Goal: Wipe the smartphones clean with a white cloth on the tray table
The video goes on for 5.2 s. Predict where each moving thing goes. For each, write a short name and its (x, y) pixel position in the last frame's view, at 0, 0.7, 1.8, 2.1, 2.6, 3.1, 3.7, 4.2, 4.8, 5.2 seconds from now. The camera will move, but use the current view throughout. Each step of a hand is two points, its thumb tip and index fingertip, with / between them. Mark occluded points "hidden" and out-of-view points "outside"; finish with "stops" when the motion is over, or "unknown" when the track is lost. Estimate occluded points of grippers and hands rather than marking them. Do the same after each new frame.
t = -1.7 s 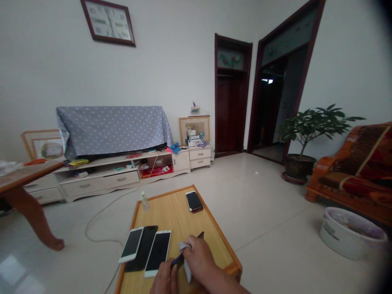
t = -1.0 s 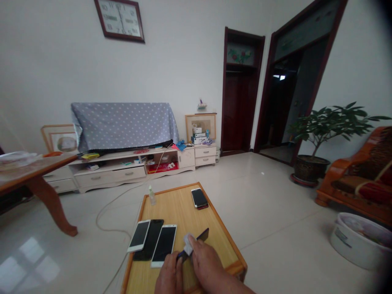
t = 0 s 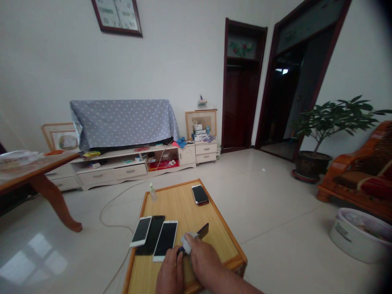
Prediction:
black smartphone: (195, 238) (193, 241) (196, 240) (192, 243) (194, 242) (195, 240) (191, 241) (190, 249) (188, 245) (185, 247)
white cloth: (187, 243) (198, 235) (186, 247) (201, 233) (205, 230) (215, 231) (209, 230) (192, 237) (200, 229) (191, 240)
right hand: (191, 251)/(184, 236) (202, 240)/(195, 228) (186, 257)/(179, 242) (201, 240)/(196, 226) (205, 234)/(201, 222) (216, 225)/(212, 224) (205, 227)/(203, 226) (194, 239)/(194, 238) (199, 218)/(201, 219) (188, 231)/(191, 234)

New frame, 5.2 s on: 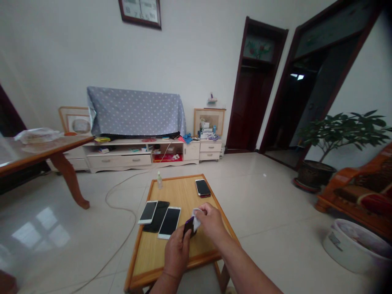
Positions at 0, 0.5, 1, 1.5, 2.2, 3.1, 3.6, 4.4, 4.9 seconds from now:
white cloth: (196, 220) (195, 221) (186, 227) (188, 227) (200, 214) (203, 232) (200, 224) (211, 219) (205, 220)
right hand: (195, 212)/(197, 215) (196, 212)/(196, 216) (190, 217)/(190, 220) (191, 216)/(191, 219) (200, 207)/(201, 211) (198, 223)/(198, 224) (202, 225)/(201, 227) (214, 209)/(212, 214) (206, 215)/(206, 218)

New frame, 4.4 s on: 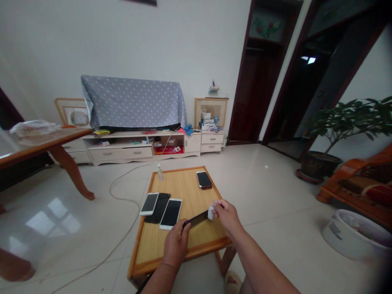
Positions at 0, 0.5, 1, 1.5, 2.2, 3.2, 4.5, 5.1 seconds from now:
white cloth: (212, 212) (206, 213) (206, 211) (202, 213) (204, 212) (205, 215) (214, 223) (213, 222)
left hand: (189, 225)/(190, 223) (190, 226)/(191, 223) (189, 226)/(191, 225) (189, 226)/(191, 225) (189, 225)/(191, 224) (201, 229)/(188, 212) (202, 234)/(194, 223) (205, 236)/(197, 224)
right hand: (215, 202)/(213, 206) (207, 207)/(207, 210) (208, 204)/(207, 208) (205, 206)/(204, 211) (207, 210)/(202, 210) (205, 207)/(209, 215) (214, 216)/(215, 218) (214, 215)/(214, 218)

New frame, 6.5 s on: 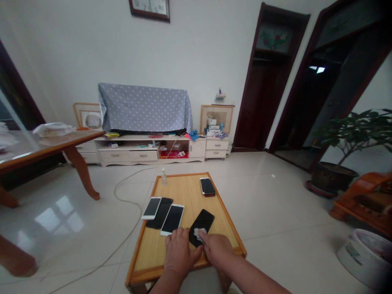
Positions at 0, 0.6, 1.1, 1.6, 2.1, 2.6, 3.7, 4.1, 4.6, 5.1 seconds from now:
white cloth: (200, 234) (197, 231) (202, 223) (205, 225) (206, 225) (203, 224) (197, 231) (196, 230) (200, 220) (209, 221)
right hand: (206, 241)/(201, 232) (207, 244)/(198, 233) (208, 235)/(202, 225) (209, 234)/(203, 226) (208, 231)/(205, 225) (207, 227)/(203, 223) (204, 236)/(200, 227) (203, 232)/(196, 224) (207, 227)/(201, 219) (215, 229)/(208, 222)

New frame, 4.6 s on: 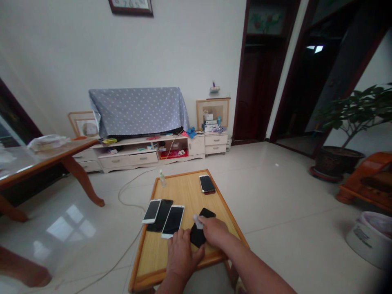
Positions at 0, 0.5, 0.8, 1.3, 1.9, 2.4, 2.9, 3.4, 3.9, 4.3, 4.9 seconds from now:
white cloth: (198, 221) (208, 222) (197, 241) (202, 239) (208, 227) (210, 225) (210, 221) (208, 219) (202, 222) (204, 214) (198, 235)
right hand: (206, 228)/(199, 220) (214, 229)/(207, 223) (208, 245)/(199, 237) (213, 244)/(204, 235) (215, 233)/(208, 225) (218, 230)/(210, 224) (216, 229)/(209, 222) (212, 226)/(206, 220) (206, 226)/(201, 221) (207, 220)/(203, 214) (206, 237)/(200, 232)

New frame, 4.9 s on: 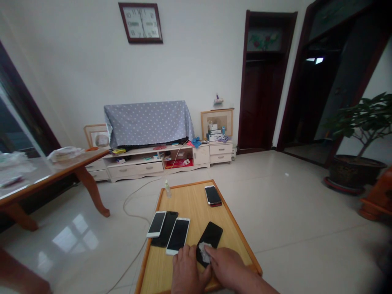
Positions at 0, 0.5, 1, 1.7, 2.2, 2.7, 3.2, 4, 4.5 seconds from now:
white cloth: (205, 252) (206, 259) (210, 252) (209, 242) (201, 248) (200, 243) (203, 232) (211, 227) (212, 228)
right hand: (214, 255)/(207, 249) (216, 263)/(209, 255) (218, 256)/(211, 247) (211, 247)/(210, 245) (207, 250)/(203, 243) (205, 244)/(202, 239) (206, 236)/(205, 230) (214, 233)/(213, 225) (215, 232)/(213, 226)

